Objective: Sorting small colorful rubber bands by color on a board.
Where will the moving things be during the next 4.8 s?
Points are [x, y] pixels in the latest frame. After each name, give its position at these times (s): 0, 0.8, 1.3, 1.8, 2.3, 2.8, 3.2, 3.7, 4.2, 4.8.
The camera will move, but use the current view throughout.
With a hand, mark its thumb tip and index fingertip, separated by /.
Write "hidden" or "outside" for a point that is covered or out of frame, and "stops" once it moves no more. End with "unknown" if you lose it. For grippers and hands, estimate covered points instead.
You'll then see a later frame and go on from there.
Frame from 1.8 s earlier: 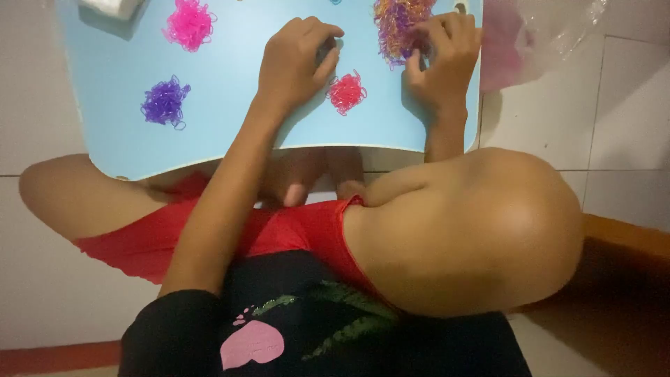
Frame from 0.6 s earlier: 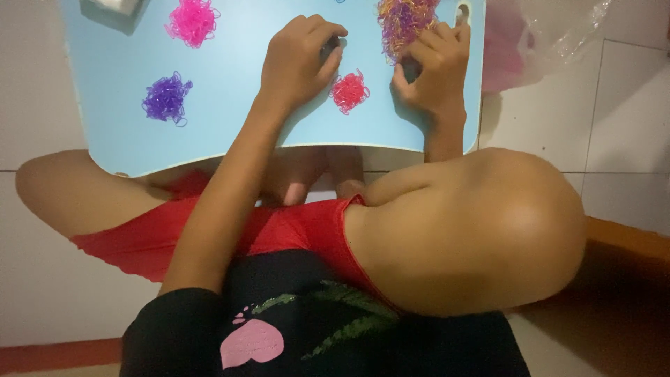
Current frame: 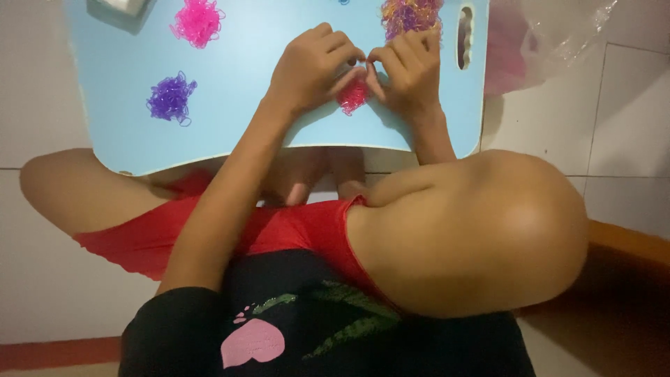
left hand: [356, 65]/[356, 58] [192, 6]/[182, 9] [312, 45]/[316, 29] [374, 2]/[371, 2] outside outside [354, 22]/[361, 22] [387, 18]/[385, 13] [394, 39]/[397, 7] [394, 47]/[400, 7]
right hand: [371, 57]/[375, 59] [388, 48]/[391, 45] [401, 51]/[401, 49] [402, 48]/[403, 47] [399, 49]/[404, 45] [402, 50]/[404, 46] [404, 47]/[404, 43] [418, 41]/[418, 29] [430, 50]/[436, 30] [458, 58]/[455, 46]

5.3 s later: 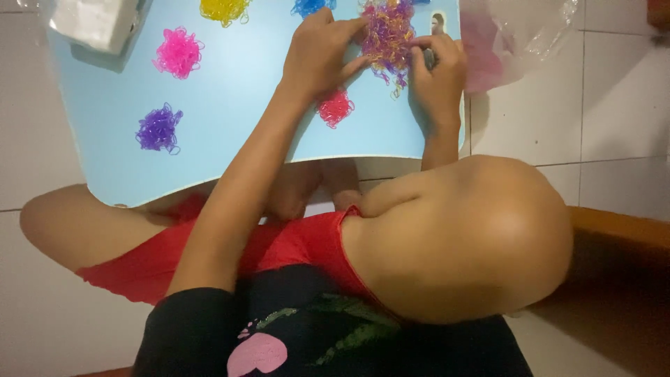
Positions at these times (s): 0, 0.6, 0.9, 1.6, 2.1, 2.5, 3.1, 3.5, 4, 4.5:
left hand: [363, 55]/[366, 20] [365, 54]/[366, 21] [363, 54]/[366, 21] [360, 52]/[361, 25] [363, 55]/[362, 21] [363, 56]/[357, 34] [362, 50]/[359, 37] [348, 30]/[352, 13] [342, 27]/[342, 24] [329, 24]/[331, 22]
right hand: [413, 53]/[410, 49] [412, 24]/outside [422, 31]/[402, 23] [381, 33]/[368, 5] [380, 54]/[381, 25] [376, 36]/[377, 33] [385, 31]/[384, 24] [380, 24]/[379, 18] [381, 23]/[382, 22] [382, 24]/[382, 25]

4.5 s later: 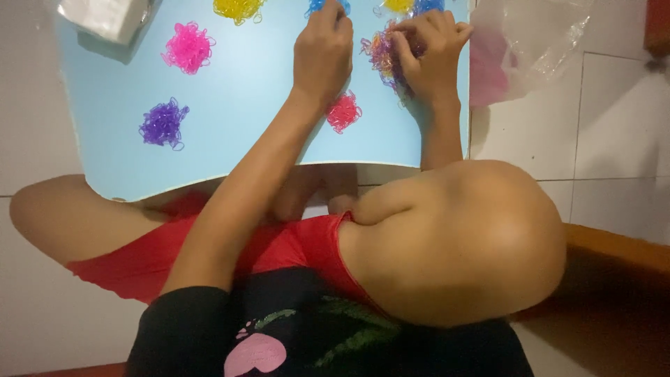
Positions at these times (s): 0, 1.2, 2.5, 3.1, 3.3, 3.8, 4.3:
left hand: [342, 30]/[344, 29] outside [373, 50]/[370, 43] [374, 51]/[369, 54] [371, 52]/[373, 51] [369, 55]/[374, 56] [367, 50]/[371, 54]
right hand: [394, 34]/[394, 34] [388, 48]/[388, 35] [399, 32]/[397, 29] [415, 55]/[413, 42] [410, 59]/[419, 26] [413, 80]/[429, 39] [439, 78]/[430, 46]

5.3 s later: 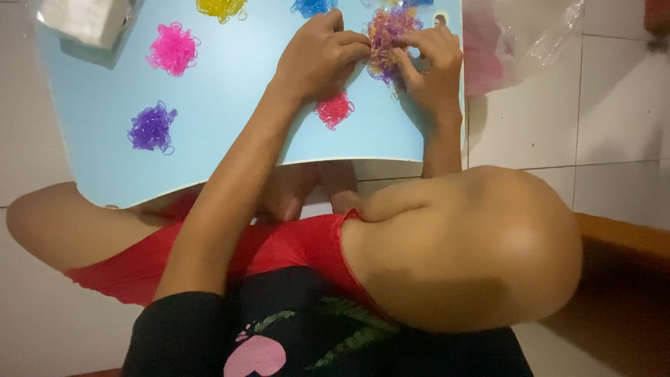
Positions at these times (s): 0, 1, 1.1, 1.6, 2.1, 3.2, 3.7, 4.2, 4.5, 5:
left hand: [363, 50]/[367, 49] [363, 60]/[369, 55] [360, 61]/[365, 56] [359, 53]/[366, 31] [362, 59]/[379, 31] [356, 46]/[362, 30] unknown
right hand: [393, 54]/[397, 42] [388, 57]/[395, 42] [394, 52]/[398, 45] [408, 44]/[406, 34] [415, 44]/[409, 28] [390, 59]/[396, 49] [375, 60]/[389, 31] [394, 44]/[396, 37] [401, 34]/[402, 26] [416, 23]/[419, 14]

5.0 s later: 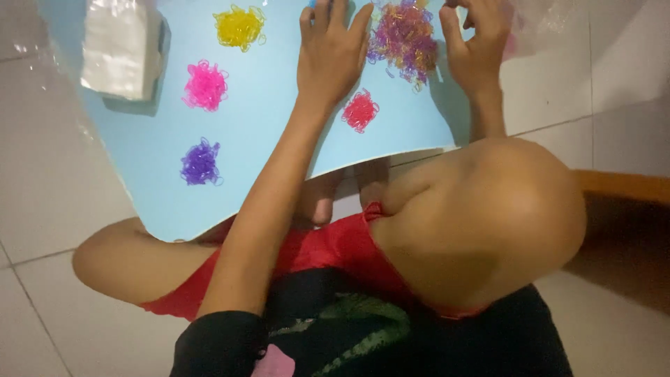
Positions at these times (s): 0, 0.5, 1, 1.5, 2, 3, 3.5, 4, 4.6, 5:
tangled pile of mixed-color rubber bands: [402, 39] [402, 39] [402, 39] [402, 39] [408, 35] [416, 31] [417, 27] [422, 21] stops
left hand: [364, 27]/[367, 2] [361, 29]/outside [366, 26]/outside [369, 28]/outside [371, 30]/[374, 0] [384, 55]/[398, 25] stops
right hand: [443, 13]/[445, 5] [451, 22]/[458, 24] [419, 23]/outside [432, 8]/outside [433, 22]/[435, 11] [428, 40]/[432, 22] [435, 27]/[439, 17] [426, 41]/[432, 34] [415, 41]/[422, 32] [422, 44]/[429, 40]

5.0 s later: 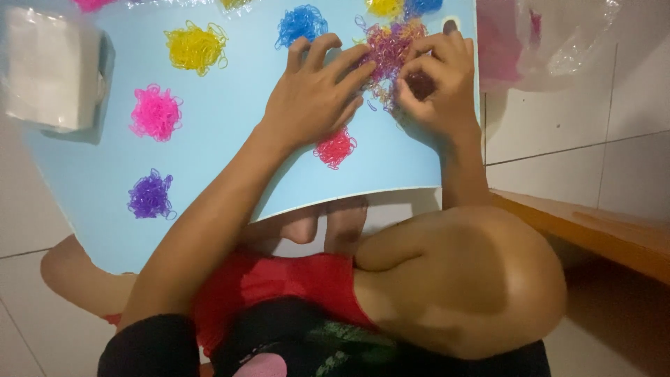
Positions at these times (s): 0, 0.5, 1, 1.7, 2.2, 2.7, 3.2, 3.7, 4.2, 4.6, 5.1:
left hand: [356, 90]/[369, 60] [355, 91]/[368, 59] [360, 92]/[373, 71] [357, 98]/[372, 67] [358, 98]/[373, 68] [356, 98]/[372, 71] [359, 97]/[374, 69] [356, 98]/[373, 66] [364, 96]/[381, 73] [366, 88]/[371, 72] [372, 84]/[370, 77]
right hand: [397, 83]/[403, 81] [399, 78]/[400, 70] [400, 80]/[396, 70] [393, 79]/[393, 67] [397, 81]/[403, 75] [398, 77]/[399, 74] [401, 76]/[403, 67] [397, 80]/[399, 68] [394, 81]/[396, 67] [394, 81]/[397, 71] [378, 87]/[379, 82]

